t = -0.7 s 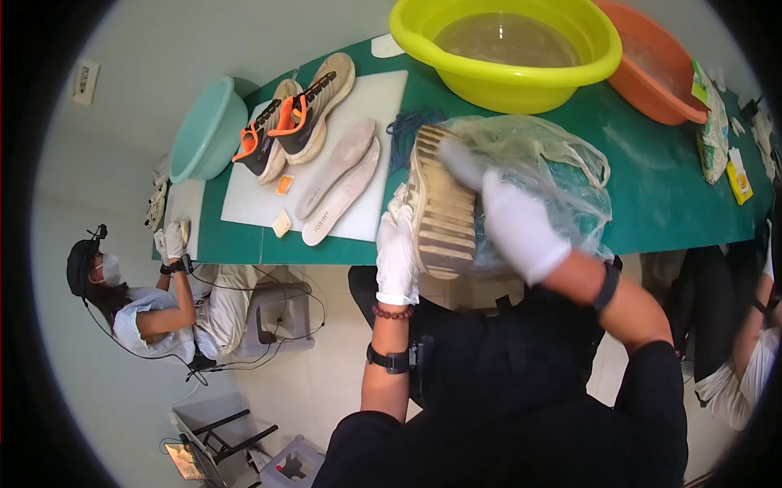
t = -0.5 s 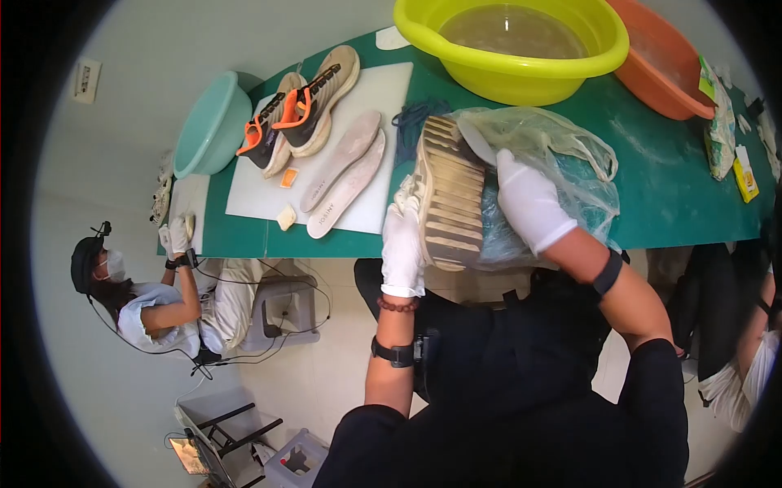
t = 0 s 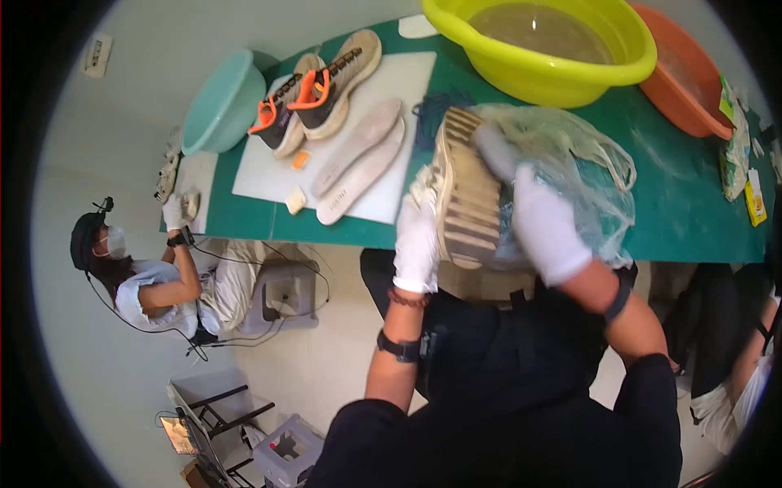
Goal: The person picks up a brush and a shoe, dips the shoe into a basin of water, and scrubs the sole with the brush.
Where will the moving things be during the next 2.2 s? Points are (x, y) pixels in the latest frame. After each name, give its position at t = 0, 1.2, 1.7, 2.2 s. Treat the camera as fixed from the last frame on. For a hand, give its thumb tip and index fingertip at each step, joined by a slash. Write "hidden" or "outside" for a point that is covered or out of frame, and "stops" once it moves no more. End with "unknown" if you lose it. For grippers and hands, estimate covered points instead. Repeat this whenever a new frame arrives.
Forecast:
grey scrub brush: (499, 154) (468, 214) (492, 196) (485, 197)
right hand: (524, 196)/(521, 184) (506, 251)/(510, 243) (520, 236)/(522, 227) (492, 245)/(499, 194)

